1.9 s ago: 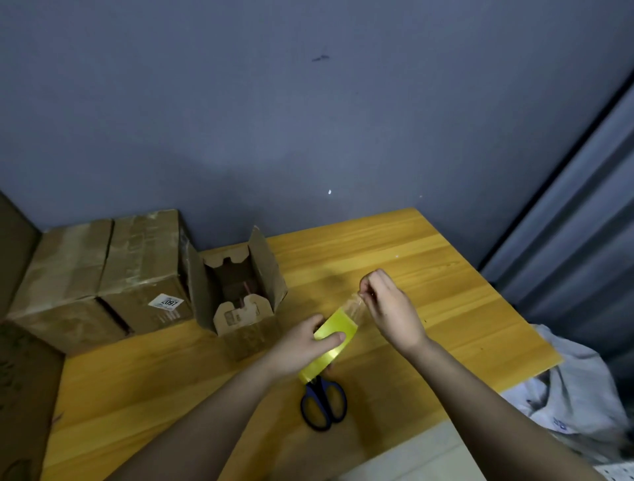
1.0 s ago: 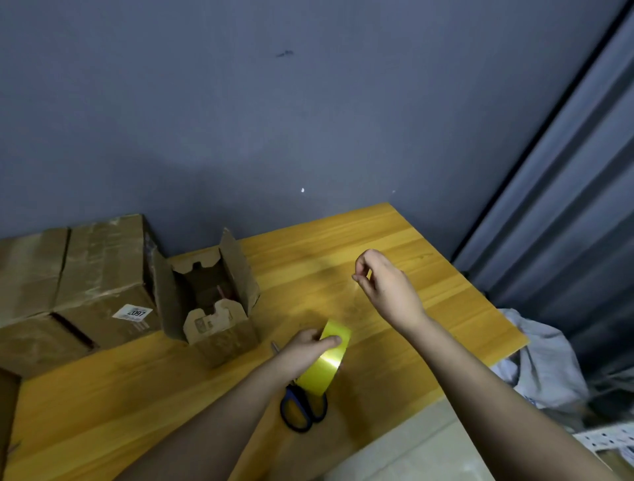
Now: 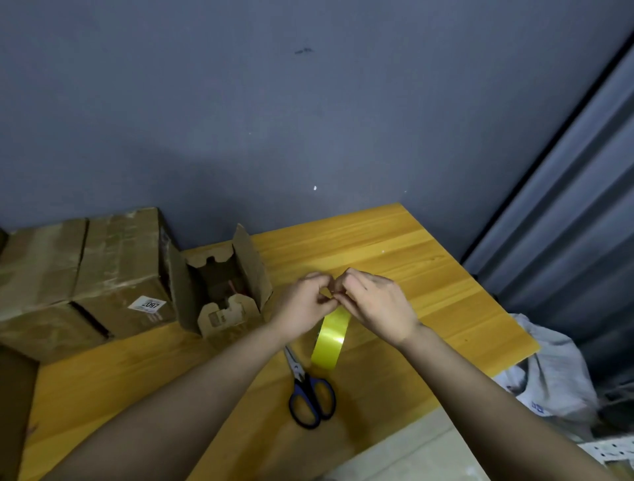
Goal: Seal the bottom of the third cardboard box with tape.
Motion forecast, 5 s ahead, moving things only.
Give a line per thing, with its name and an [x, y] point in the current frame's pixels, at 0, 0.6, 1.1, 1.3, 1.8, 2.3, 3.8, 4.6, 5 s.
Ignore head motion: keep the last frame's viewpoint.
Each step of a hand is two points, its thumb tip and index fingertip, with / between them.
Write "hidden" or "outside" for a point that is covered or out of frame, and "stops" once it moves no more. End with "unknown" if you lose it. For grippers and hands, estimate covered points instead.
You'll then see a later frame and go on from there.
yellow packing tape roll: [331, 337] [312, 335] [297, 329] [299, 327] [323, 326] [332, 320] [343, 321] stops
blue-handled scissors: [305, 386] [302, 382] [338, 375] [385, 351] [381, 303] [374, 303] [384, 307] [414, 269] [381, 303]
left hand: [339, 301]/[336, 298] [324, 285]/[322, 286] [310, 276]/[307, 280] [313, 278]/[312, 281] [334, 279]/[331, 279] [344, 274]/[342, 275] [322, 291]/[320, 269] [348, 333]/[324, 275] [351, 322]/[321, 270]
right hand: [335, 291]/[342, 288] [317, 386]/[325, 386] [343, 383]/[358, 366] [394, 370]/[403, 350] [379, 327]/[390, 296] [369, 321]/[371, 291] [385, 315]/[387, 306] [401, 285]/[415, 286] [345, 327]/[361, 321]

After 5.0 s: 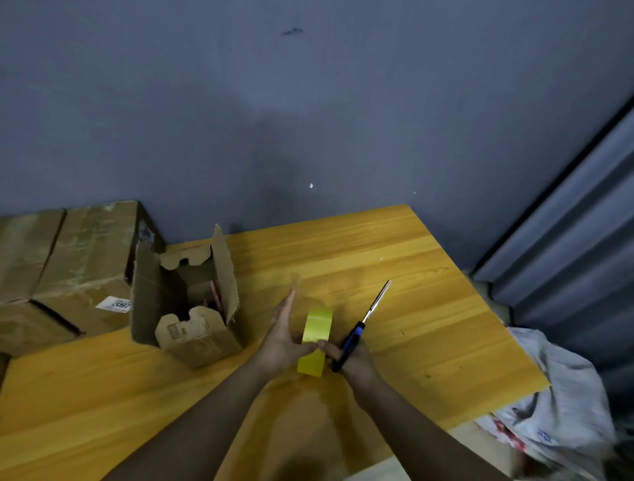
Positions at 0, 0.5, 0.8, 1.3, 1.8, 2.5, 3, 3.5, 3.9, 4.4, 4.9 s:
yellow packing tape roll: [315, 342] [342, 358] [340, 370] stops
blue-handled scissors: [358, 328] [328, 345] [319, 366] [391, 325] [386, 353] [355, 363] stops
strip of clear tape: [295, 282] [278, 283] [269, 287] [296, 309] [326, 313] [288, 293] [217, 300] [173, 308] [181, 315] [184, 330] [187, 324]
left hand: [325, 346]/[297, 284] [294, 336]/[277, 289] [276, 338]/[269, 293] [293, 322]/[294, 297] [308, 306]/[314, 300] [286, 295]/[283, 277] [216, 312]/[206, 278] [154, 317]/[158, 277] [169, 323]/[179, 298] [179, 316]/[190, 320] [175, 317]/[190, 302]
right hand: [320, 348]/[337, 344] [326, 363]/[340, 338] [324, 377]/[337, 348] [380, 344]/[394, 341] [390, 362]/[404, 354] [290, 285]/[294, 282] [217, 293]/[218, 287] [185, 307]/[178, 294] [181, 315]/[179, 302] [194, 332]/[184, 316] [193, 330]/[193, 310]

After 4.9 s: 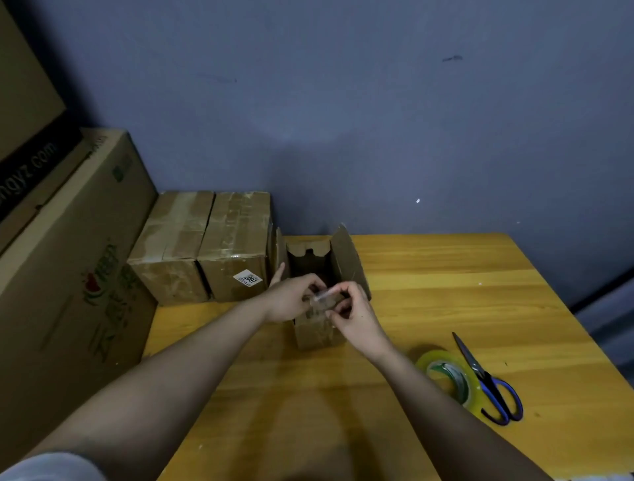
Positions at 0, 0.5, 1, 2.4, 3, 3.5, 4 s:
strip of clear tape: [323, 305] [322, 304] [322, 302] [324, 297] [325, 301] [323, 296] [321, 288]
left hand: [316, 298]/[327, 287] [313, 298]/[326, 285] [324, 310]/[329, 285] [321, 314]/[319, 273] [322, 296]/[314, 285] [316, 278]/[313, 291] [314, 278]/[315, 285]
right hand: [327, 312]/[329, 294] [327, 310]/[326, 292] [326, 307]/[328, 289] [323, 313]/[331, 281] [324, 295]/[334, 286] [330, 281]/[333, 289] [329, 290]/[337, 281]

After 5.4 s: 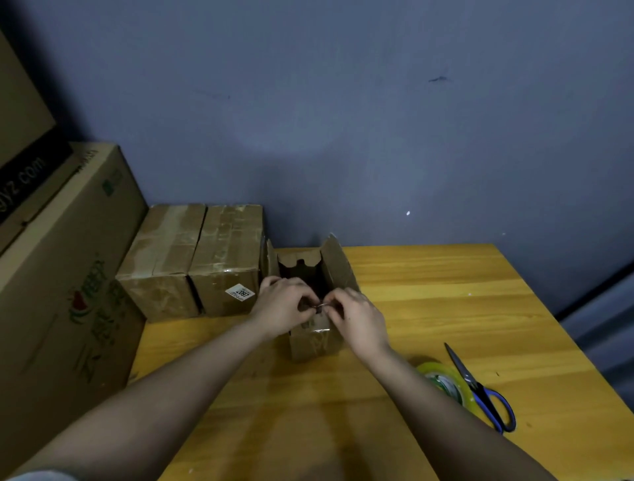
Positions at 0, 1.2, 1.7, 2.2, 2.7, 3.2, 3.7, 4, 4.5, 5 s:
small cardboard box: [313, 299] [313, 299] [313, 299] [313, 299] [316, 300] [321, 300] [330, 308] [332, 315] [336, 312] [331, 309]
strip of clear tape: [319, 314] [315, 316] [317, 317] [320, 320] [318, 321] [323, 319] [336, 331] [337, 338] [336, 326] [334, 325]
left hand: [318, 303]/[321, 295] [319, 317]/[312, 321] [316, 319]/[306, 322] [317, 314]/[310, 319] [317, 321]/[315, 315] [318, 321]/[318, 308] [332, 335]/[328, 317] [330, 345]/[331, 318] [323, 403]/[326, 342] [330, 371]/[331, 325]
right hand: [325, 304]/[325, 298] [317, 318]/[321, 312] [312, 313]/[309, 312] [315, 306]/[317, 317] [324, 323]/[325, 319] [330, 328]/[325, 306] [337, 345]/[333, 314] [339, 350]/[334, 323] [352, 382]/[343, 337] [342, 360]/[335, 344]

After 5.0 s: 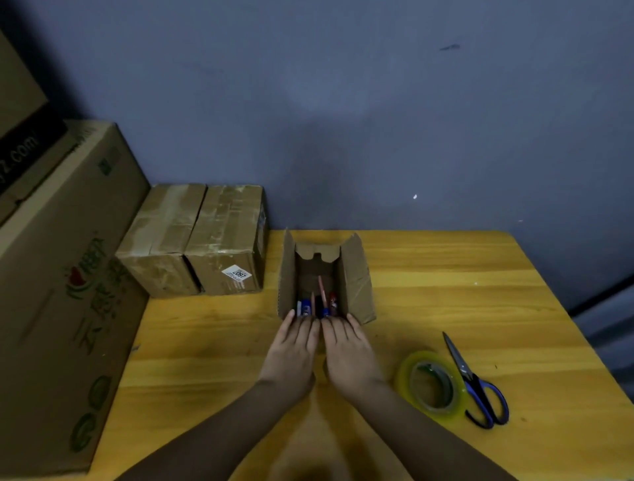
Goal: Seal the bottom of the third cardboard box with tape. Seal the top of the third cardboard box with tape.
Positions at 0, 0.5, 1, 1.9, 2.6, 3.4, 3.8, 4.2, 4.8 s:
yellow packing tape roll: [431, 386] [431, 386] [431, 386] [431, 386] [431, 386] [431, 386] [427, 389] [430, 385] [418, 305]
small cardboard box: [323, 294] [323, 290] [317, 289] [317, 291] [321, 294] [318, 306] [322, 310] stops
left hand: [317, 355]/[319, 310] [294, 319]/[280, 288] [279, 284]/[285, 284] [319, 274]/[311, 251] [323, 284]/[314, 258] [335, 284]/[336, 251] [417, 376]/[433, 362] [423, 401]/[430, 389] [420, 310]/[426, 304]
right hand: [329, 345]/[325, 328] [360, 301]/[372, 278] [366, 291]/[352, 289] [325, 272]/[329, 259] [326, 280]/[327, 256] [362, 287]/[356, 276] [447, 374]/[436, 370] [453, 376]/[460, 358] [440, 303]/[442, 274]

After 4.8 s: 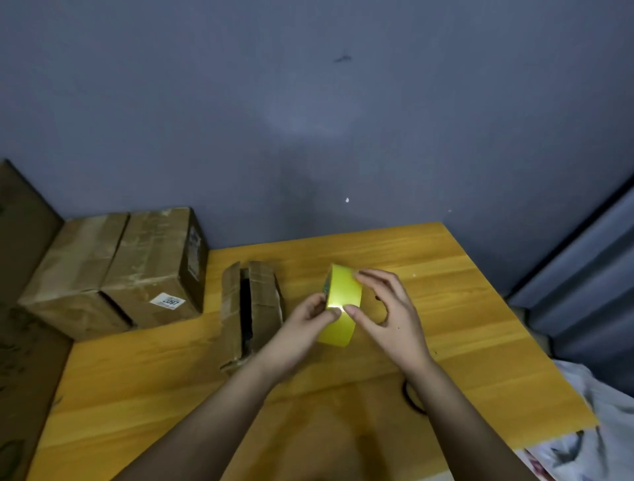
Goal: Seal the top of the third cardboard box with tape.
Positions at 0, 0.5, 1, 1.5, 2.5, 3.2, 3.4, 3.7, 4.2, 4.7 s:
yellow packing tape roll: [340, 305] [312, 273] [300, 272] [301, 272] [298, 273] [263, 236] [257, 235] [257, 234] [255, 235] [254, 238]
left hand: [336, 311]/[343, 304] [305, 270]/[316, 267] [282, 258]/[308, 253] [288, 256]/[306, 253] [305, 267]/[302, 253] [293, 259]/[275, 234] [292, 262]/[269, 236] [291, 264]/[268, 231] [289, 263]/[267, 234] [287, 263]/[264, 241]
right hand: [348, 302]/[352, 273] [321, 269]/[319, 259] [299, 284]/[305, 269] [293, 277]/[301, 263] [305, 226]/[306, 252] [282, 230]/[281, 212] [277, 233]/[276, 222] [278, 240]/[284, 240] [279, 236]/[280, 228] [276, 238]/[277, 222]

